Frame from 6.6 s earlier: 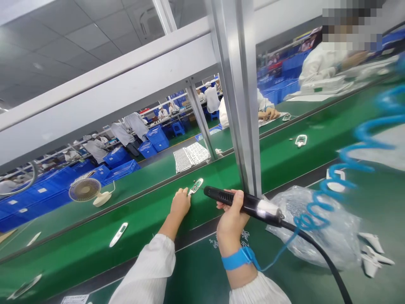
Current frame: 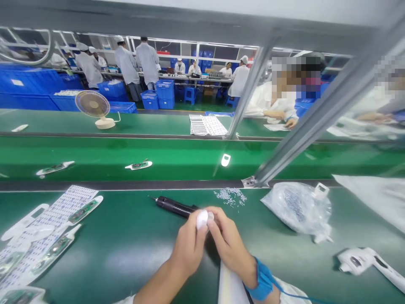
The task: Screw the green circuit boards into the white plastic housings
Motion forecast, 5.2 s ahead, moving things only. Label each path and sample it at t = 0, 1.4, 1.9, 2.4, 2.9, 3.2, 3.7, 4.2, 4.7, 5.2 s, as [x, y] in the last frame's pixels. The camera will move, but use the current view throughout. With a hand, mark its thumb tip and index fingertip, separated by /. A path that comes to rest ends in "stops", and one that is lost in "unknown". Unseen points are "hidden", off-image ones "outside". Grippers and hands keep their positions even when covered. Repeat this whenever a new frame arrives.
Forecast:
black electric screwdriver: [178, 208] [178, 208] [178, 208] [178, 208] [178, 208] [178, 208] [186, 212] [300, 203] [290, 169] [273, 165]
white housing with green circuit board: [139, 165] [139, 165] [139, 165] [139, 165] [139, 165] [139, 165] [139, 165] [139, 165] [214, 165] [163, 198]
long white thermometer casing: [204, 220] [290, 280] [396, 249] [385, 247] stops
small white plastic tip: hidden [233, 247] [222, 241] [277, 261] [329, 251] stops
left hand: [203, 222]/[207, 211] [296, 297]/[292, 261] [216, 252]/[221, 239] [270, 260]/[270, 255] outside unknown
right hand: [210, 216]/[204, 215] [311, 279]/[288, 263] outside outside outside/[396, 260] [307, 235]/[291, 233] [200, 254]/[205, 268] [330, 193]/[303, 179] [288, 155]/[287, 156] [263, 151]/[265, 154]

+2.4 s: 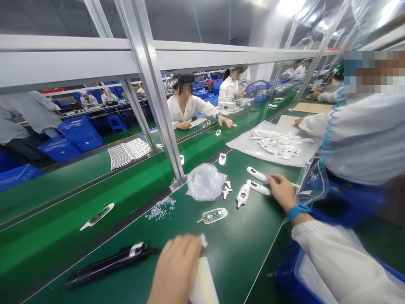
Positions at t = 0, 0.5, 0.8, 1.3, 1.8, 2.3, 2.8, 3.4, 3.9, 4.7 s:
black electric screwdriver: [109, 264] [109, 264] [109, 264] [113, 268] [153, 203] [176, 168] [163, 172] [152, 176] [165, 179] [152, 179]
white housing with green circuit board: [99, 216] [99, 216] [99, 216] [99, 216] [99, 216] [147, 189] [88, 272] [75, 288] stops
white housing with green circuit board: outside outside outside outside outside outside outside outside [89, 225] [121, 245]
small white plastic tip: [203, 241] [233, 202] stops
left hand: [194, 246]/[197, 241] [285, 235]/[275, 219] unknown
right hand: [269, 177]/[268, 178] [253, 185]/[252, 184] [182, 216]/[184, 219] outside [133, 197]/[142, 188] [165, 160]/[170, 160] [146, 167]/[152, 168] [132, 176]/[139, 176] [147, 176]/[153, 177] [135, 179]/[138, 178]

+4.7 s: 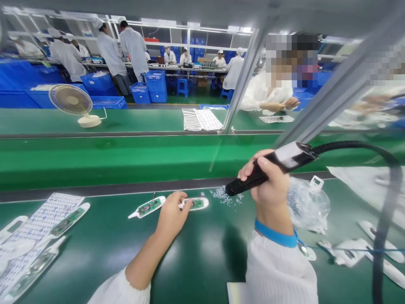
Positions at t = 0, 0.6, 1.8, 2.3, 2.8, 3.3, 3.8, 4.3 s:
black electric screwdriver: [271, 168] [210, 173] [221, 171] [215, 172] [216, 172] [224, 171] [259, 165] [256, 167]
white housing with green circuit board: [195, 203] [185, 203] [194, 202] [197, 203] [198, 205] [201, 204] [192, 157] [220, 152]
left hand: [191, 198]/[188, 197] [197, 205]/[199, 205] [200, 208]/[199, 199] [198, 207]/[198, 203] [198, 206]/[198, 203] [197, 206]/[197, 203] [187, 162]/[185, 160] [192, 161]/[189, 158]
right hand: [258, 158]/[258, 158] [206, 173]/[208, 168] [204, 171]/[208, 168] [198, 169]/[204, 170] [199, 172]/[204, 175] [208, 167]/[211, 168] [239, 157]/[240, 160] [236, 159]/[237, 163]

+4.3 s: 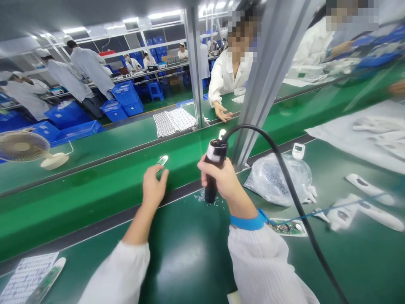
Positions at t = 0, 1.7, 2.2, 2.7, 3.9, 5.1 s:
black electric screwdriver: [214, 170] [266, 174] hidden hidden [167, 195] [209, 169]
white housing with green circuit board: [136, 237] [136, 237] [136, 237] [136, 237] [171, 226] [165, 217]
white plastic housing cover: hidden hidden [47, 260] outside stops
right hand: [197, 164]/[202, 167] [283, 174]/[254, 169] unknown

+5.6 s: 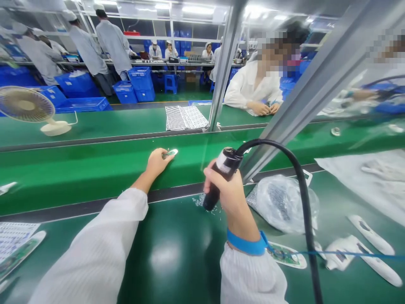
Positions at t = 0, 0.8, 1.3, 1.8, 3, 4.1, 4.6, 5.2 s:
black electric screwdriver: [220, 177] [224, 181] [215, 186] [217, 184] [190, 191] [202, 180] [196, 183] [208, 183]
white housing with green circuit board: [170, 154] [159, 159] stops
white housing with green circuit board: [5, 188] [5, 188] [5, 188] [29, 188] [157, 229] [169, 222] stops
left hand: [172, 153]/[168, 152] [193, 211]/[195, 212] [197, 214]/[195, 205] [60, 178]/[57, 173] [167, 219]/[169, 220] [173, 221]/[170, 216] stops
right hand: [203, 168]/[208, 172] [213, 173]/[213, 171] [212, 170]/[212, 171] [215, 172]/[214, 170] [178, 185]/[180, 180] [194, 164]/[196, 168] [190, 164]/[193, 169] [208, 167]/[206, 168]

